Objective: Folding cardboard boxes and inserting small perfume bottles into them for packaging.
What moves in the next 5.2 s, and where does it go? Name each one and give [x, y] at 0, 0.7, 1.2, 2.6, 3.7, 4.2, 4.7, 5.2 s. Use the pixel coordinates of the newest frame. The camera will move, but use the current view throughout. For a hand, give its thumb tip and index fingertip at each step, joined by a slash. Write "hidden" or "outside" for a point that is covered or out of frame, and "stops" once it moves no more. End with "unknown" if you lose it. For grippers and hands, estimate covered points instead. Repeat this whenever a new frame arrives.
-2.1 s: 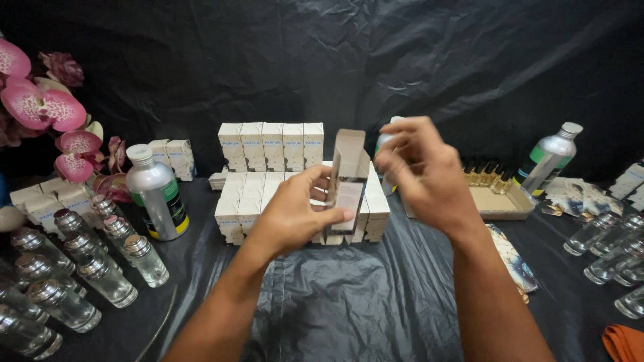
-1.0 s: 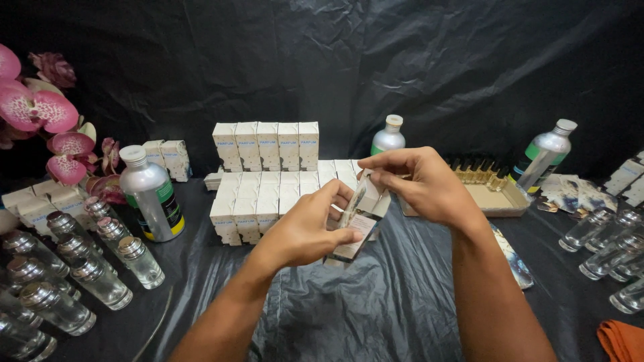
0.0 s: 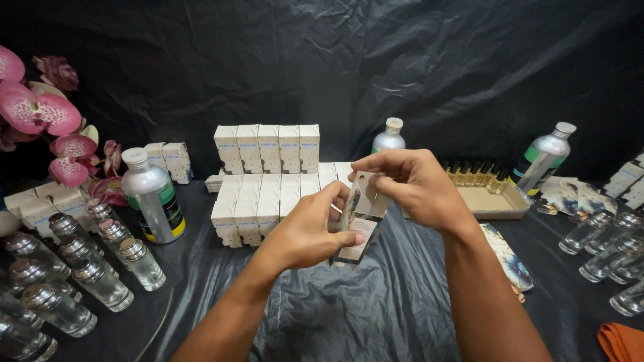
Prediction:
printed cardboard perfume box: [360, 221] [360, 223] [360, 223] [338, 184] [362, 232] [361, 231] stops
left hand: [360, 241]/[353, 208] [361, 242]/[354, 208] [362, 241]/[354, 208] [340, 183]/[268, 130] [366, 245]/[357, 210] [367, 245]/[357, 208] [365, 244]/[355, 207] [362, 242]/[353, 206]
right hand: [370, 180]/[352, 166] [361, 178]/[351, 166] [368, 179]/[352, 166] [356, 211]/[352, 168] [364, 183]/[358, 179] [367, 183]/[358, 177] stops

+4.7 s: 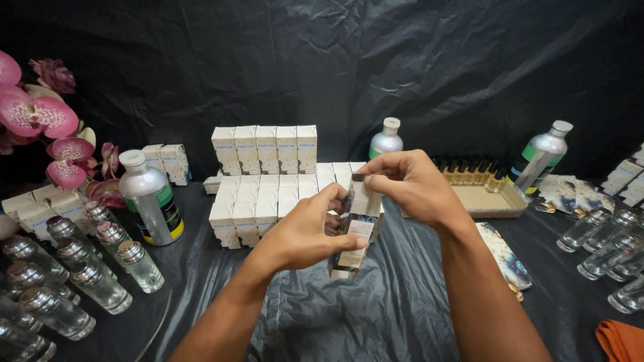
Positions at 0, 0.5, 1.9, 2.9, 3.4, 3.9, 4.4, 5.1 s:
printed cardboard perfume box: [355, 228] [355, 227] [354, 206] [349, 210] [346, 211] [346, 205] [386, 212] [444, 231]
left hand: [360, 243]/[351, 206] [358, 242]/[349, 206] [361, 225]/[343, 167] [357, 212]/[344, 174] [351, 212]/[333, 170] [352, 202]/[336, 173] [376, 230]/[367, 182] [443, 248]/[435, 225]
right hand: [365, 181]/[356, 177] [366, 180]/[356, 177] [379, 154]/[385, 142] [362, 168]/[354, 162] [358, 177]/[351, 172] [356, 219]/[357, 166] [396, 220]/[393, 168] [491, 184]/[480, 167]

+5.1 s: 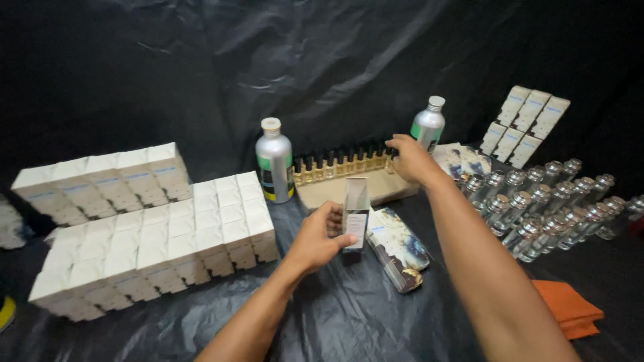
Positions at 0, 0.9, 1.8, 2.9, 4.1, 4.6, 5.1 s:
printed cardboard perfume box: [355, 221] [335, 234] [236, 272] [223, 280] [215, 291] stops
small perfume bottle with black cap: [392, 161] [357, 131] [163, 302] hidden hidden hidden hidden
left hand: [356, 240]/[347, 216] [336, 260]/[323, 232] [236, 298]/[217, 267] [228, 295]/[196, 256] [214, 290]/[200, 276] [212, 289]/[200, 270] [211, 289]/[204, 274]
right hand: [397, 160]/[385, 144] [375, 125]/[369, 114] [218, 260]/[209, 254] [218, 257]/[232, 248] [208, 279]/[211, 273] [205, 274]/[212, 271] [206, 285]/[214, 276]

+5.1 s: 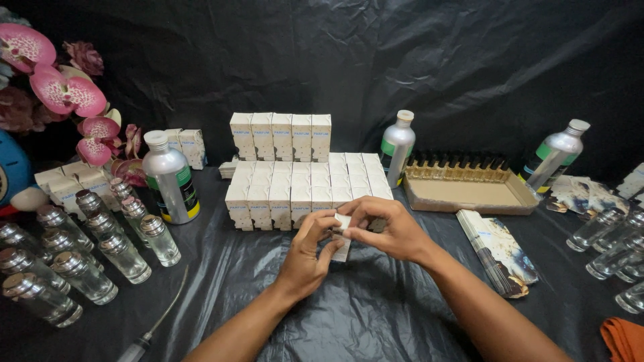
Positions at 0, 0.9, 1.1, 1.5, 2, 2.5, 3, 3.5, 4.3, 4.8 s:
printed cardboard perfume box: [341, 238] [347, 244] [351, 229] [363, 142] [343, 138] [340, 139] [336, 135] stops
printed cardboard perfume box: [501, 250] [501, 250] [501, 250] [501, 250] [501, 250] [501, 250] [501, 250] [501, 250] [504, 245] [527, 205]
left hand: [342, 238]/[340, 225] [343, 247]/[344, 209] [340, 226]/[336, 197] [320, 148]/[322, 129] [320, 138]/[323, 122] [318, 136]/[324, 124] [328, 133]/[334, 119] [432, 175]/[431, 169] [482, 256]/[479, 255] [521, 209]/[482, 202]
right hand: [344, 232]/[350, 227] [352, 243]/[346, 229] [360, 228]/[354, 211] [373, 143]/[372, 122] [352, 135]/[345, 118] [347, 137]/[341, 122] [353, 131]/[345, 109] [443, 172]/[440, 167] [495, 256]/[508, 255] [518, 209]/[525, 208]

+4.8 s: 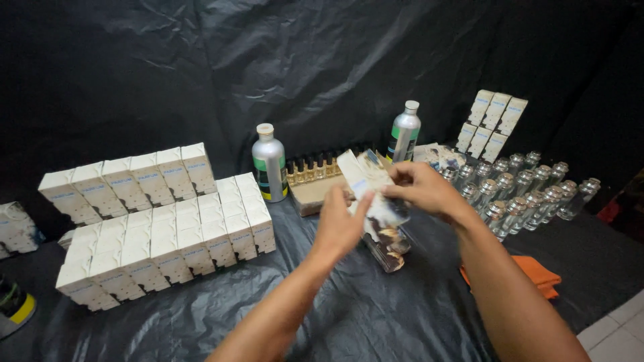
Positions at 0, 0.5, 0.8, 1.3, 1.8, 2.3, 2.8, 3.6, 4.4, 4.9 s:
printed cardboard perfume box: [370, 191] [231, 211] [136, 217] [142, 198] [127, 203] [119, 211] [134, 204] [157, 213] [188, 233] [190, 238]
left hand: [375, 192]/[350, 192] [271, 204]/[252, 178] [209, 200]/[195, 186] [180, 196]/[188, 192] [168, 187]/[166, 182] [155, 193]/[156, 184] [173, 195]/[168, 194] [213, 235]/[181, 189] [229, 257]/[223, 214] [232, 256]/[230, 218]
right hand: [380, 190]/[386, 187] [268, 240]/[250, 169] [208, 215]/[197, 152] [190, 200]/[194, 184] [201, 188]/[209, 181] [198, 194]/[205, 190] [202, 192]/[225, 193] [212, 221]/[208, 175] [228, 172]/[226, 167] [226, 189]/[218, 177]

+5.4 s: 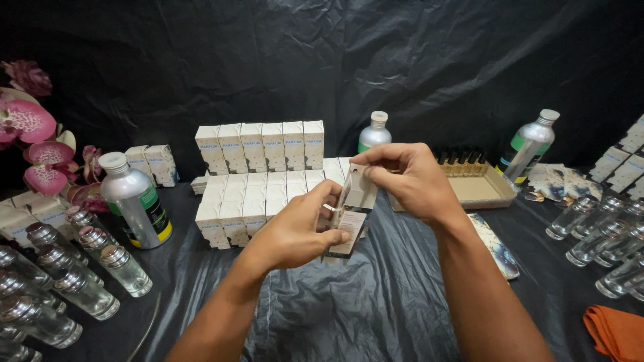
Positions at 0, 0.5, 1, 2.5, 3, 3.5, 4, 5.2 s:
printed cardboard perfume box: [350, 213] [350, 216] [351, 217] [331, 185] [349, 218] [347, 217] [351, 228] [352, 230]
left hand: [348, 236]/[348, 200] [347, 243]/[349, 206] [347, 243]/[349, 205] [340, 194]/[296, 159] [345, 242]/[347, 194] [351, 245]/[347, 205] [357, 238]/[349, 205] [360, 244]/[352, 209]
right hand: [361, 171]/[352, 161] [357, 173]/[351, 164] [355, 174]/[350, 166] [347, 214]/[342, 169] [350, 236]/[338, 176] [358, 169]/[352, 166] [362, 181]/[351, 173] [354, 180]/[349, 177]

